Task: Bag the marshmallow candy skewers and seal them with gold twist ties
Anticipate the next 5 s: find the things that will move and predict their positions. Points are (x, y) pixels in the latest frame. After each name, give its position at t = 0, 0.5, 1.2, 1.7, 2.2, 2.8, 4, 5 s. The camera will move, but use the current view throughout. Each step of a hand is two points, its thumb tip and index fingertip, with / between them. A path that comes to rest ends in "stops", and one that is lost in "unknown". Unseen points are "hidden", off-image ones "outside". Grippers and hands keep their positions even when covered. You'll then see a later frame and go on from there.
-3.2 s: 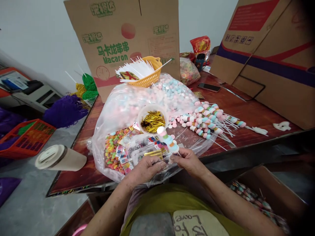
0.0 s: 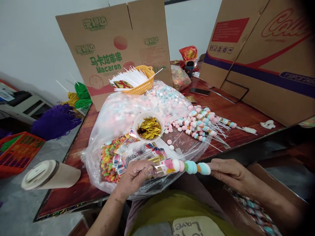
multicolored marshmallow skewer: (188, 167) (187, 170) (180, 166) (174, 165) (170, 169) (170, 164) (166, 164) (163, 169)
clear printed candy wrapper: (157, 168) (160, 170) (159, 166) (159, 167) (164, 170) (158, 166) (153, 167) (160, 171)
left hand: (152, 168)/(156, 175) (157, 168)/(159, 172) (157, 160)/(155, 165) (168, 179)/(164, 166) (181, 185)/(174, 179) (164, 174)/(160, 170) (158, 179)/(154, 175) (173, 186)/(167, 177)
right hand: (210, 173)/(201, 173) (212, 171)/(199, 171) (199, 164)/(196, 169) (194, 165)/(191, 170) (188, 159)/(189, 163) (190, 162)/(193, 168) (188, 162)/(188, 167) (179, 164)/(182, 168)

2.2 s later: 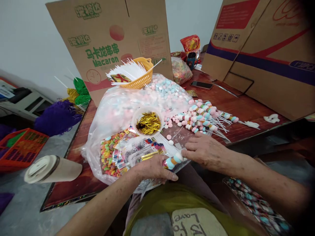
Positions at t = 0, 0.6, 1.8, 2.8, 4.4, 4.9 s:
multicolored marshmallow skewer: (168, 164) (168, 159) (165, 158) (161, 164) (157, 160) (154, 164)
clear printed candy wrapper: (162, 165) (157, 161) (152, 161) (158, 165) (156, 160) (159, 158)
left hand: (179, 179)/(172, 173) (162, 169)/(159, 165) (156, 173)/(153, 169) (171, 179)/(165, 171) (169, 167)/(164, 159) (168, 164)/(165, 143)
right hand: (187, 154)/(188, 158) (189, 157)/(192, 163) (187, 157)/(187, 162) (177, 159)/(181, 162) (163, 155)/(168, 159) (160, 152)/(167, 159)

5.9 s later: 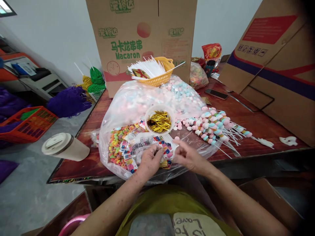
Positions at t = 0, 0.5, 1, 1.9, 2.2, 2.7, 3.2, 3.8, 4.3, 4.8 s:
multicolored marshmallow skewer: (164, 161) (157, 170) (150, 181) (137, 157) (140, 159) (145, 163) (151, 167) (157, 168) (158, 168) (159, 166)
clear printed candy wrapper: (164, 161) (164, 161) (149, 182) (136, 159) (139, 161) (145, 165) (150, 169) (156, 170) (158, 170) (159, 168)
left hand: (165, 150)/(163, 157) (172, 166)/(172, 173) (166, 171)/(163, 181) (140, 140)/(141, 146) (146, 142)/(146, 146) (161, 167)/(163, 171) (156, 149)/(157, 151) (162, 155)/(160, 153) (163, 152)/(162, 152) (160, 152)/(159, 153)
right hand: (171, 155)/(170, 147) (168, 161)/(168, 166) (169, 168)/(166, 167) (160, 126)/(160, 130) (155, 134)/(152, 136) (163, 162)/(162, 165) (171, 146)/(166, 149) (163, 150)/(167, 150) (164, 156)/(156, 153) (165, 154)/(163, 140)

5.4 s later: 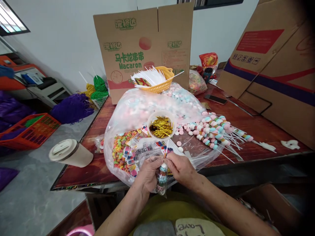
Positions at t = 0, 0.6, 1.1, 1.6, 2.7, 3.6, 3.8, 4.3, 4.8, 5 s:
multicolored marshmallow skewer: (162, 178) (156, 154) hidden hidden hidden hidden hidden hidden hidden hidden
clear printed candy wrapper: (162, 181) (155, 151) hidden hidden hidden hidden hidden hidden hidden hidden
pink and white marshmallow skewer: hidden hidden hidden hidden hidden hidden hidden hidden (194, 145) (194, 153)
clear printed candy wrapper: hidden hidden hidden hidden (173, 161) (176, 154) (176, 152) (170, 147) (167, 148) (167, 150)
left hand: (166, 157)/(163, 159) (162, 162)/(167, 167) (180, 166)/(174, 166) (141, 134)/(137, 135) (174, 167)/(168, 170) (179, 163)/(173, 169) (177, 157)/(176, 160) (168, 149)/(170, 153) (164, 150)/(167, 153) (163, 151)/(165, 156)
right hand: (168, 158)/(170, 164) (159, 163)/(162, 171) unknown

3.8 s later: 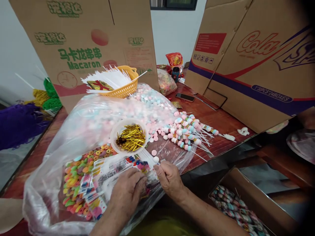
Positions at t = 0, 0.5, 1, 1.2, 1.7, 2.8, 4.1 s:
pink and white marshmallow skewer: hidden hidden (164, 158) (166, 169) (166, 183) (158, 194) hidden
clear printed candy wrapper: (146, 172) (139, 167) (132, 173) (133, 176) (143, 189) (154, 195) hidden
left hand: (147, 180)/(147, 182) (135, 172)/(139, 176) (126, 178)/(134, 179) (125, 180)/(131, 184) (138, 191)/(140, 197) (167, 214)/(162, 202) (163, 203)/(159, 193)
right hand: (157, 166)/(164, 178) (184, 137)/(183, 139) (195, 166)/(186, 161) (200, 175)/(188, 172) (196, 186)/(188, 187) (184, 185)/(176, 191) (161, 189)/(162, 193)

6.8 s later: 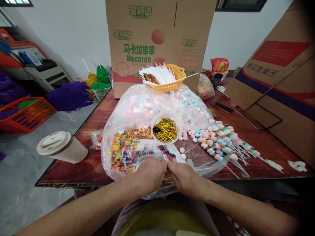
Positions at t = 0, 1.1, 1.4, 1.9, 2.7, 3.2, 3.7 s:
pink and white marshmallow skewer: hidden (151, 177) (156, 183) (158, 185) (160, 189) (159, 187) hidden
clear printed candy wrapper: hidden (150, 181) (154, 187) (157, 189) (159, 195) (158, 195) hidden
gold twist tie: hidden (155, 155) (160, 162) (162, 164) (163, 170) (162, 163) hidden
left hand: (165, 173)/(167, 174) (160, 161)/(159, 165) (165, 167)/(162, 173) (167, 173)/(165, 174) (163, 173)/(161, 154) (165, 160)/(162, 164) (122, 149)/(152, 161)
right hand: (170, 173)/(168, 176) (160, 161)/(151, 153) (164, 165)/(158, 149) (166, 167)/(159, 149) (161, 173)/(165, 179) (167, 168)/(163, 171) (169, 164)/(168, 173)

